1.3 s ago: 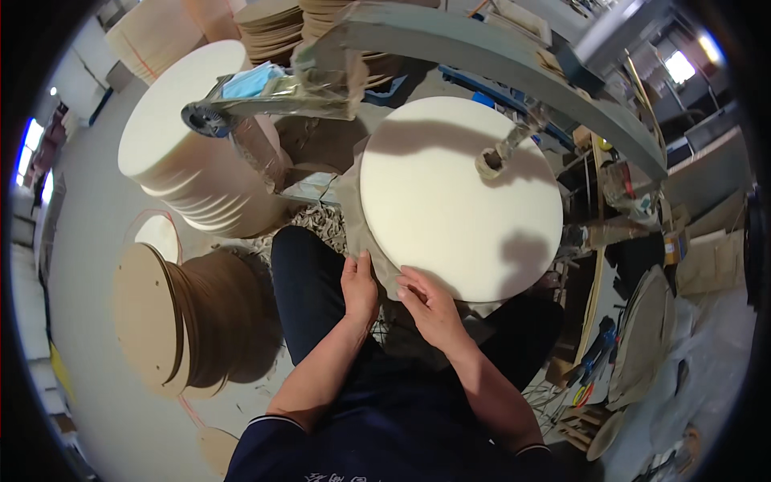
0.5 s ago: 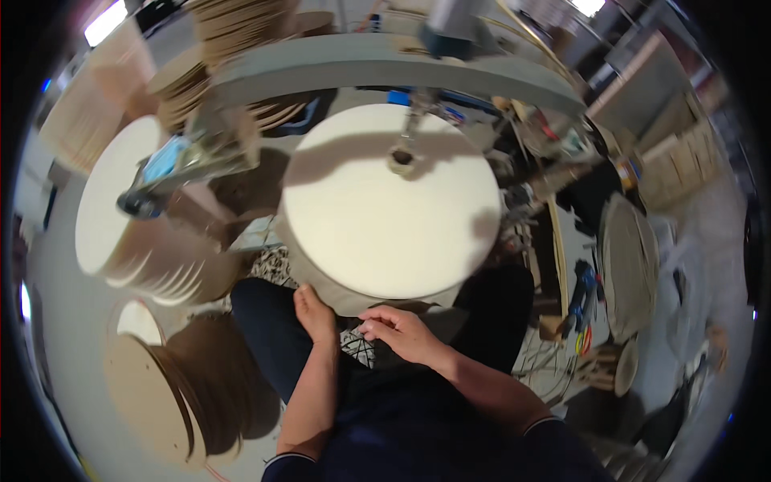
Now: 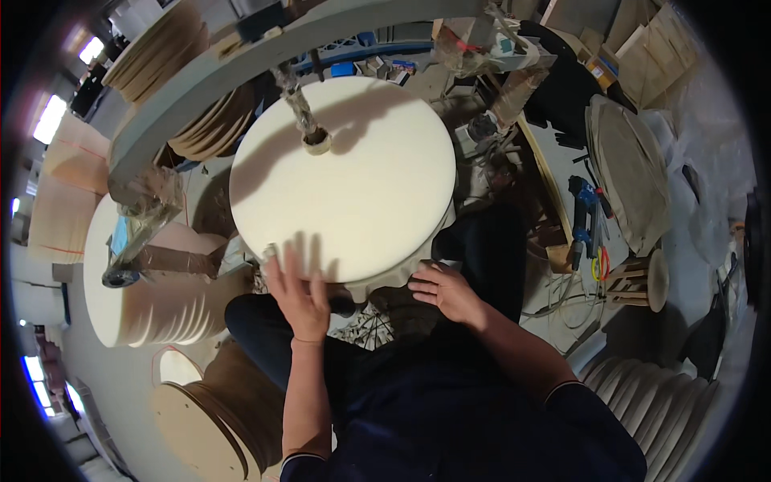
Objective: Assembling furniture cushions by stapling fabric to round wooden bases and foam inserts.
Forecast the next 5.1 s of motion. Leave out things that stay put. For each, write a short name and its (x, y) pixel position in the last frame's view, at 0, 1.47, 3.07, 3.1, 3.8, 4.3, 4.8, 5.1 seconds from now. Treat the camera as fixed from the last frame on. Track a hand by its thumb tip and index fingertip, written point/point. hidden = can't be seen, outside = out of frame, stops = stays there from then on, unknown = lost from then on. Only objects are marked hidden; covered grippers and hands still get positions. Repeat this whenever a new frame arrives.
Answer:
round wooden board with drilled holes: (196, 436) (196, 436) (190, 447) (190, 443) (192, 440) (205, 437) (185, 441) (169, 439)
left hand: (312, 275)/(286, 252) (255, 453)/(258, 446) (214, 402)/(197, 411) (216, 407)/(198, 416) (224, 416)/(209, 420) (281, 444)/(258, 437) (228, 461)/(212, 456) outside
right hand: (422, 267)/(417, 270) (443, 292)/(444, 279) (445, 284)/(452, 276) (441, 287)/(449, 279) (443, 289)/(441, 277) (427, 300)/(431, 288) (416, 309)/(413, 297) (377, 351)/(371, 341)

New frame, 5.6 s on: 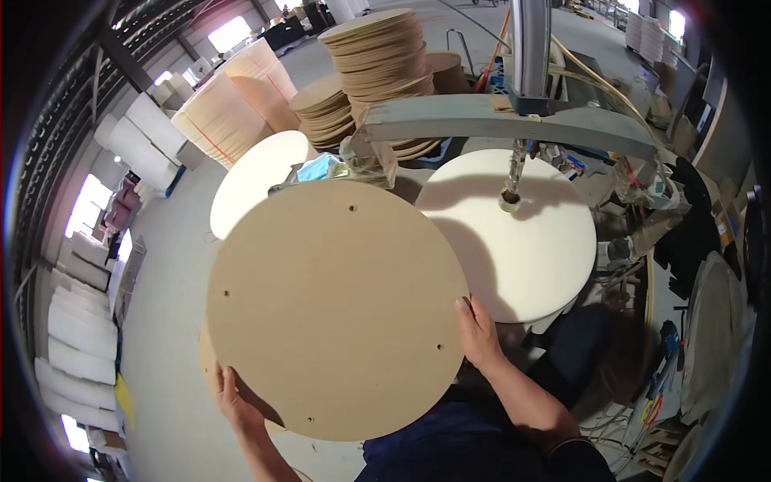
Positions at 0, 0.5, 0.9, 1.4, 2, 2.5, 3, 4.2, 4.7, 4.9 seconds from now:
round wooden board with drilled holes: (335, 307) (401, 313) (452, 290) (500, 239) (509, 240) stops
left hand: (227, 368)/(222, 353) (286, 335)/(287, 318) (332, 292)/(337, 276) (389, 228)/(389, 217) (398, 220)/(394, 211) unknown
right hand: (458, 301)/(451, 297) (507, 313)/(518, 294) (550, 294)/(558, 284) (581, 253)/(591, 241) (584, 243)/(590, 237) (585, 244)/(589, 238) (587, 244)/(587, 238) (600, 250)/(598, 241) stops

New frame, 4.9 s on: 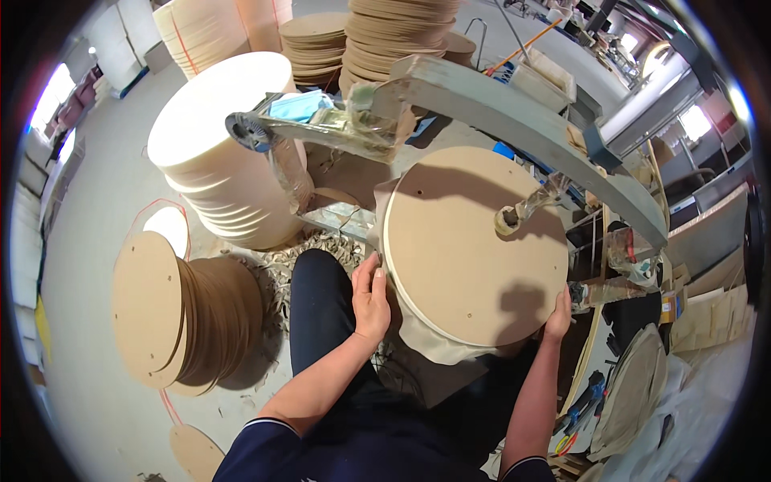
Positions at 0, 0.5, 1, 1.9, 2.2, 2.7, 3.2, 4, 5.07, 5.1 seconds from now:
left hand: (379, 272)/(374, 255) (357, 251)/(354, 236) (390, 210)/(379, 194) (386, 181)/(380, 162) (410, 179)/(408, 159) (409, 183)/(405, 162) (404, 176)/(403, 160) (407, 178)/(404, 159) (393, 194)/(391, 177) (397, 190)/(395, 173)
right hand: (562, 293)/(562, 281) (560, 297)/(559, 283) (557, 291)/(558, 280) (555, 275)/(563, 267) (542, 254)/(557, 246) (538, 256)/(556, 248) (544, 251)/(559, 243) (541, 255)/(558, 246) (527, 263)/(546, 254) (531, 260)/(550, 251)

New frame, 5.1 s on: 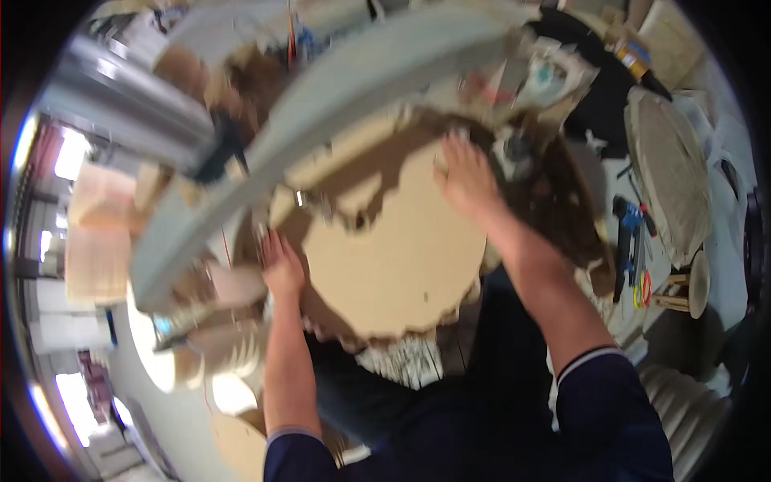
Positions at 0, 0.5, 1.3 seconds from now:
left hand: (286, 244)/(274, 232) (282, 240)/(268, 227) (315, 272)/(298, 257)
right hand: (438, 173)/(450, 142) (434, 158)/(444, 128) (421, 248)/(423, 216)

